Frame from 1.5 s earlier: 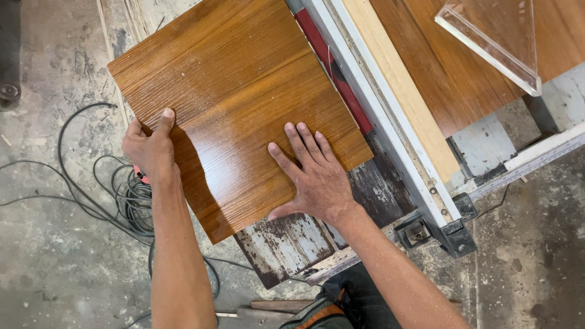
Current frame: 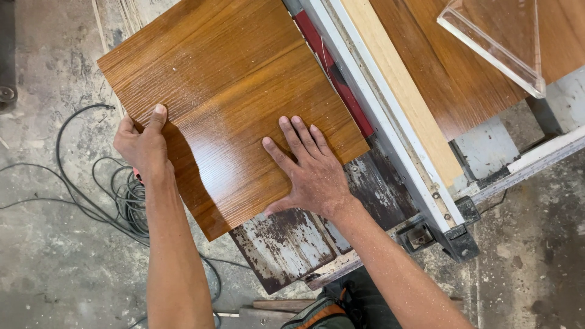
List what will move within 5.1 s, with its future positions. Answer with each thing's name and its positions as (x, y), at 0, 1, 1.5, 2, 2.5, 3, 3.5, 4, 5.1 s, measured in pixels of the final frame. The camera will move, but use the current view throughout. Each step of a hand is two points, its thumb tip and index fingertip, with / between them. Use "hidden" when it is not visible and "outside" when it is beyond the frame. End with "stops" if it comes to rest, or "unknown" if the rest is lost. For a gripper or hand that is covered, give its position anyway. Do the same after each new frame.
smaller glossy wooden panel: (233, 103) (230, 101) (229, 100) (228, 98) (227, 97) (227, 95) (226, 95) stops
left hand: (161, 108)/(151, 103) (156, 104)/(150, 102) (155, 103)/(147, 97) (154, 101)/(147, 96) (154, 100)/(144, 90) (155, 97)/(147, 92) (156, 94)/(148, 88) (155, 92)/(147, 85) (155, 88)/(145, 81)
right hand: (267, 221)/(262, 140) (266, 217)/(259, 136) (265, 216)/(259, 135) (264, 214)/(258, 133) stops

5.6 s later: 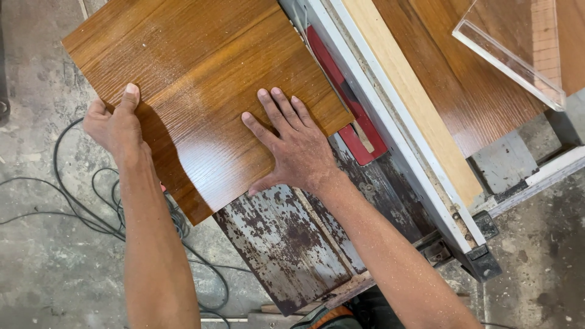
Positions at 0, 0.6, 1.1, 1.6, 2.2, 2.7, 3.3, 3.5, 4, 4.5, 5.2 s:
smaller glossy wooden panel: (207, 86) (206, 83) (234, 164) (285, 196) (270, 200) (253, 249) (277, 234) (278, 242) (296, 302) (321, 257) (315, 246)
clear acrylic triangle square: (521, 40) (521, 40) (521, 40) (521, 40) (521, 40) (521, 40) (503, 80) (512, 104) outside (400, 274) (425, 289)
left hand: (133, 86)/(124, 80) (130, 85)/(122, 78) (153, 173)/(140, 171) (219, 225)/(197, 221) (253, 281)/(216, 268) (254, 326)/(213, 307) (275, 316)/(223, 304) outside outside/(384, 311) outside/(394, 305) (388, 313)/(373, 288)
right hand: (252, 202)/(242, 116) (253, 200)/(242, 113) (298, 284)/(280, 199) (371, 238)/(356, 231) (375, 202)/(361, 198) (463, 119)/(482, 90) (502, 136)/(515, 109) (510, 144)/(531, 122) (519, 285)/(508, 288) (365, 324)/(360, 310) (431, 275)/(424, 252)

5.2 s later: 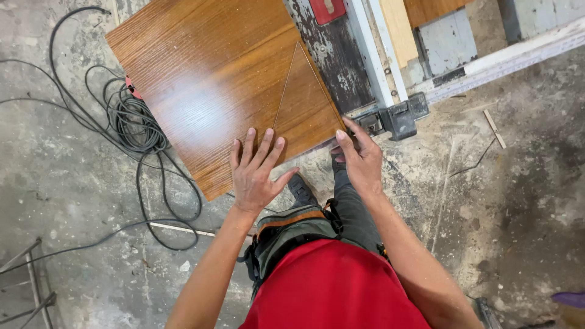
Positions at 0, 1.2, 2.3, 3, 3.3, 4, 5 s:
smaller glossy wooden panel: (227, 84) (220, 76) (262, 90) (198, 97) (209, 113) (205, 137) hidden
larger glossy wooden panel: (431, 9) (431, 9) (431, 9) (431, 9) (431, 9) outside outside
clear acrylic triangle square: (304, 111) (296, 97) hidden outside outside outside hidden
left hand: (296, 170)/(282, 139) (295, 168)/(283, 139) (246, 174)/(227, 169) (186, 194)/(158, 197) (187, 198)/(157, 205) (179, 185)/(174, 188) unknown
right hand: (339, 134)/(343, 118) (342, 124)/(341, 114) outside outside outside outside outside

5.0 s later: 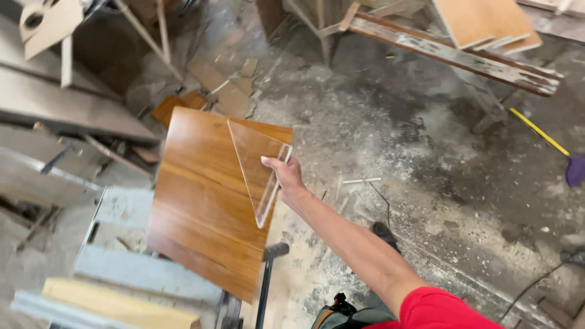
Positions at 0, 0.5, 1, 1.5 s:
larger glossy wooden panel: (219, 196) (329, 157) (477, 36) outside
clear acrylic triangle square: (259, 166) (371, 144) (516, 75) (572, 41)
right hand: (267, 162)/(271, 154) (379, 141)/(382, 133) (530, 65)/(530, 65) outside/(581, 43)

